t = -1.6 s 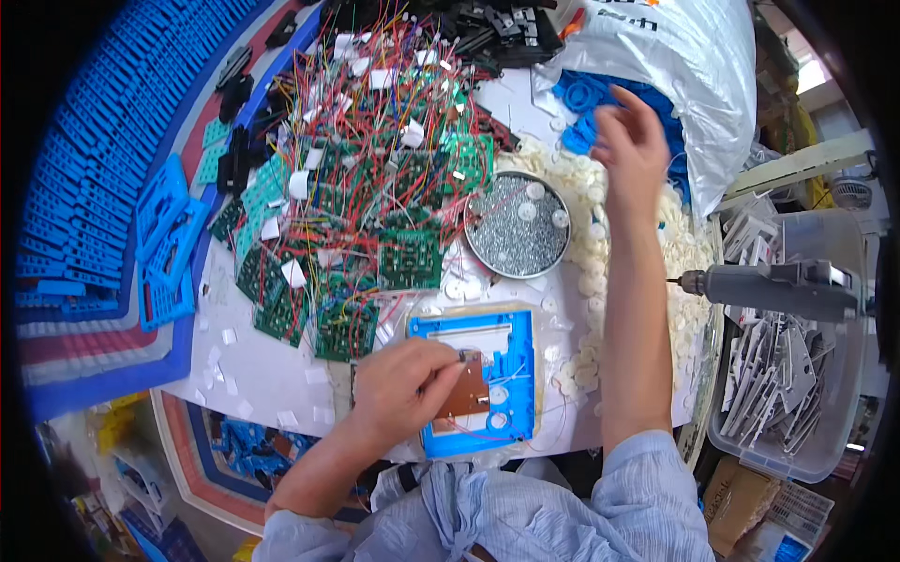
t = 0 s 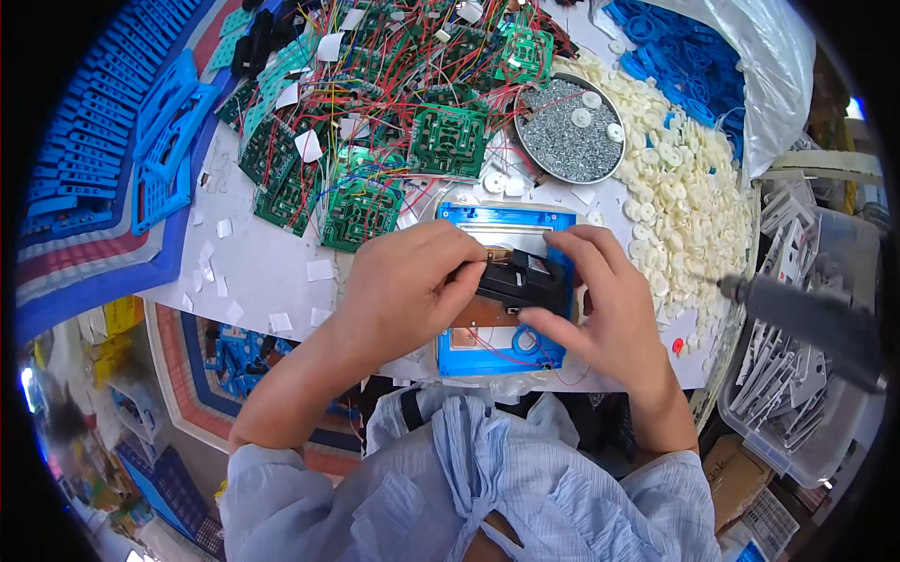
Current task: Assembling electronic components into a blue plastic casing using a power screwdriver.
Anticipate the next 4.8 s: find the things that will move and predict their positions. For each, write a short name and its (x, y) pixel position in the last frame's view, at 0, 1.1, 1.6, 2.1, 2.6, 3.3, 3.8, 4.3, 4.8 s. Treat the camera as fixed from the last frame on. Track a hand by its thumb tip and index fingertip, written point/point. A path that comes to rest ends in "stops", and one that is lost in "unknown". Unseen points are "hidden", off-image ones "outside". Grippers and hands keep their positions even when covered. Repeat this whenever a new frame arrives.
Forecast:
brown circuit board with wires: (481, 303) (486, 308) hidden hidden hidden (500, 268) hidden hidden hidden
black plastic motor module: (520, 282) (531, 296) (548, 302) (549, 303) (543, 304) (520, 315) (517, 311) (534, 316) (530, 323)
left hand: (472, 268)/(473, 263) (485, 284)/(480, 267) (481, 295)/(476, 277) (477, 298)/(474, 280) (467, 312)/(471, 288) (466, 324)/(469, 300) (472, 291)/(472, 278) (463, 299)/(462, 288) (476, 305)/(475, 291)
right hand: (532, 312)/(554, 254) (548, 321)/(542, 266) (549, 322)/(543, 266) (550, 325)/(545, 269) (538, 329)/(534, 270) (527, 335)/(517, 285) (532, 331)/(520, 280) (533, 336)/(519, 280) (529, 333)/(510, 299)

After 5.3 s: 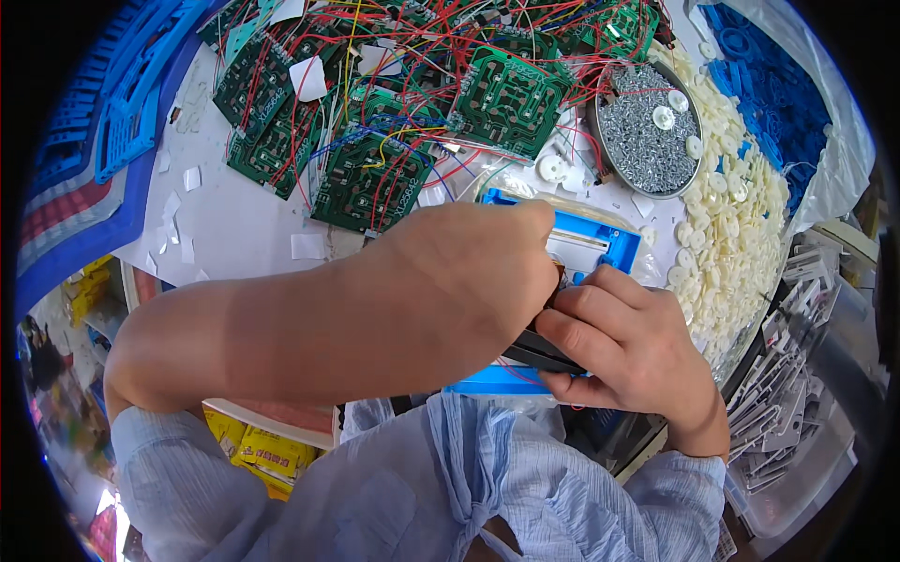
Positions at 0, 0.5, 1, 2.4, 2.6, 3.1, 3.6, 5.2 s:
brown circuit board with wires: hidden hidden hidden (531, 284) (532, 283) (538, 281) (553, 277) (547, 284)
left hand: (518, 310)/(494, 302) (520, 307)/(494, 295) (517, 303)/(492, 291) (489, 314)/(487, 305) (480, 322)/(483, 306) (491, 311)/(489, 304) (490, 312)/(492, 300) (518, 297)/(490, 293)
right hand: (556, 365)/(546, 321) (558, 366)/(544, 325) (561, 361)/(549, 325) (548, 358)/(559, 318) (548, 358)/(557, 318) (548, 359)/(561, 312) (547, 357)/(559, 307) (548, 362)/(532, 317)

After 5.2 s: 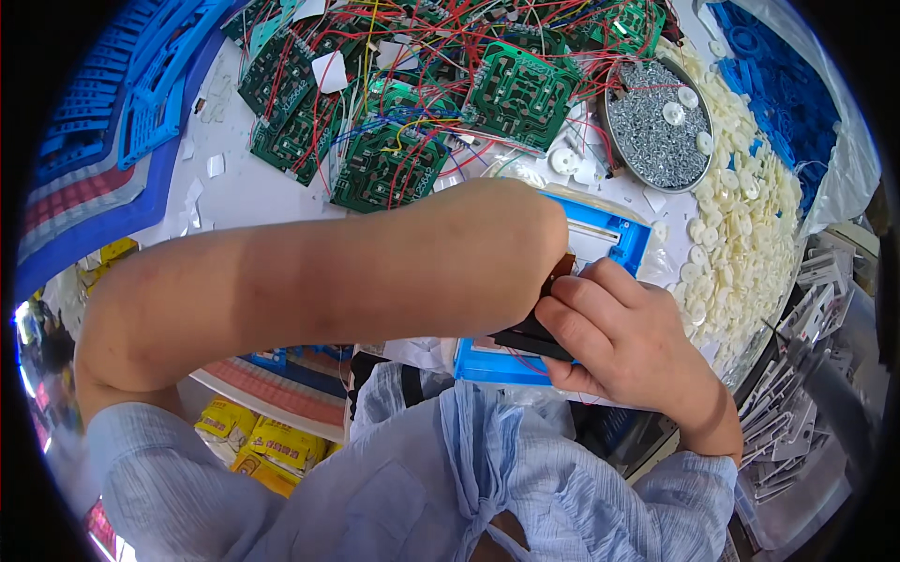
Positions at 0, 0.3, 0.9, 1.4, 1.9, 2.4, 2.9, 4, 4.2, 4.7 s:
brown circuit board with wires: (558, 273) (549, 276) (529, 282) stops
black plastic motor module: (534, 334) (532, 327) (531, 327) (545, 326) (545, 326) (545, 326) (544, 322) (544, 321) (542, 326) (551, 326)
gray power screwdriver: (835, 400) (835, 400) (835, 400) (835, 400) (722, 528) (692, 533) (720, 494) (631, 489) (665, 483) (794, 435)
left hand: (530, 284)/(502, 280) (564, 246)/(536, 238) (636, 129)/(640, 123) (578, 244)/(591, 229) (523, 371)/(535, 365) (513, 371)/(522, 368) (498, 351)/(511, 301) (512, 351)/(519, 308) (506, 355)/(515, 312) (501, 359)/(514, 313)

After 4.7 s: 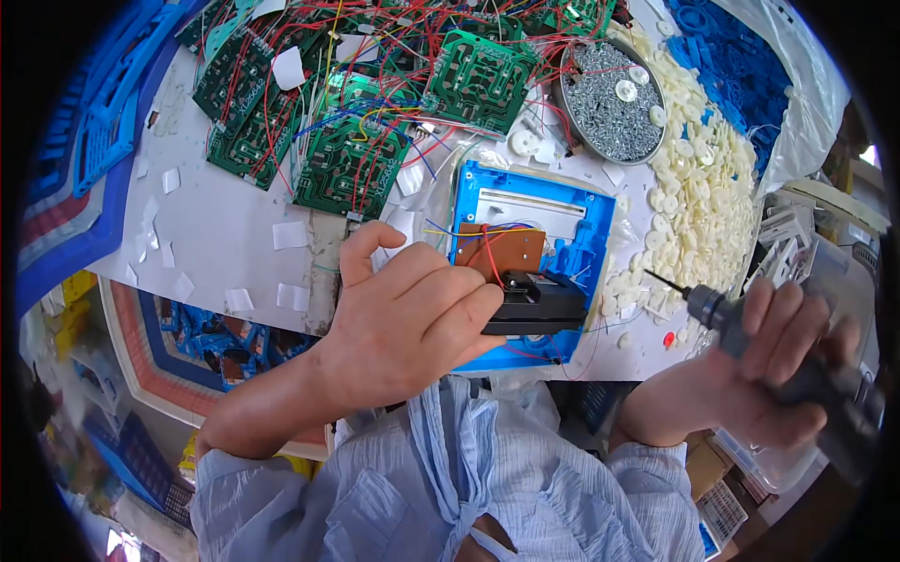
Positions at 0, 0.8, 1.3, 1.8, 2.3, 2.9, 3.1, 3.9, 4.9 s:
black plastic motor module: (530, 305) (547, 248) (547, 216) (539, 209) stops
gray power screwdriver: (787, 371) (831, 341) (831, 341) (831, 341) (831, 341) (804, 316) (799, 326) (759, 361) (744, 238)
left hand: (483, 347)/(491, 298) (488, 279)/(473, 178) (483, 277)/(514, 211) (491, 278)/(521, 212) (596, 115)/(597, 106) (605, 109)/(602, 108) (615, 110)/(604, 106) (570, 265)/(585, 261) (536, 240)/(553, 207)
right hand: (796, 454)/(841, 352) (564, 298)/(571, 228) (580, 246)/(589, 191) (571, 247)/(575, 196) (846, 420)/(874, 357) (792, 345)/(842, 254) (786, 366)/(846, 283) (793, 450)/(829, 365) (692, 231)/(710, 193)

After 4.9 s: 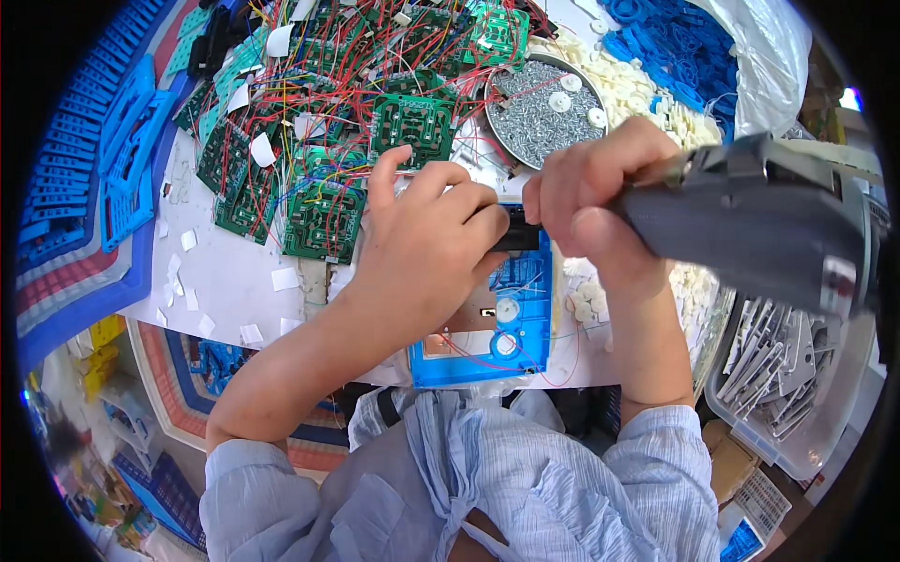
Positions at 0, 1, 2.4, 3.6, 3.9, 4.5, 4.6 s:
gray power screwdriver: (720, 218) (803, 425) stops
blue plastic spoked wheel: hidden (636, 45) (493, 308) (519, 306) stops
empty blue plastic casing: (141, 140) (141, 140) (141, 140) (65, 184) (297, 282) (299, 272) (268, 284)
white printed faceplate: hidden hidden hidden hidden hidden (820, 368) (776, 470)
left hand: (488, 259)/(494, 227) (235, 396)/(222, 377) (212, 261)/(203, 250) (80, 295)/(62, 285) (280, 368)/(272, 352) (253, 288)/(244, 254) (222, 316)/(220, 275)
right hand: (568, 221)/(602, 179) (635, 27)/(643, 24) (512, 329)/(519, 295) (795, 234)/(799, 229) (808, 237)/(812, 241) (813, 411)/(819, 395) (793, 446)/(793, 443)

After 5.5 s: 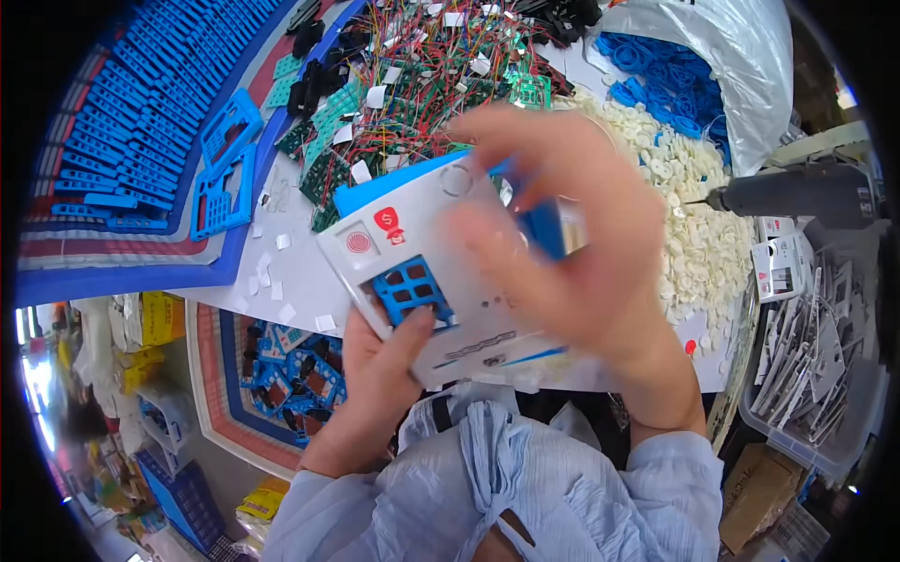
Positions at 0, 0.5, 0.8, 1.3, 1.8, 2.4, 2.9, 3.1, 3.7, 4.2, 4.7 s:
empty blue plastic casing: (447, 242) (474, 264) (479, 267) (468, 274) (469, 265) (460, 269) (463, 276) (472, 274) (450, 270) (449, 266) (452, 284)
white printed faceplate: (436, 278) (437, 296) (442, 304) (429, 311) (435, 308) (421, 320) (403, 314) (401, 313) (379, 315) (388, 317) (401, 334)
left hand: (421, 311)/(406, 256) (411, 316)/(401, 255) (419, 326)/(410, 269) (359, 309)/(377, 280) (367, 317)/(372, 263) (361, 323)/(350, 275) (343, 308)/(337, 265) (344, 302)/(348, 254) (315, 314)/(317, 272) (329, 323)/(318, 277) (411, 307)/(378, 236)
right hand: (448, 239)/(458, 140) (499, 340)/(487, 259) (496, 343)/(486, 272) (485, 346)/(471, 268) (493, 314)/(474, 270) (469, 315)/(458, 284) (479, 338)/(445, 280) (468, 352)/(433, 278) (455, 365)/(430, 294) (464, 347)/(439, 289) (452, 365)/(433, 318)

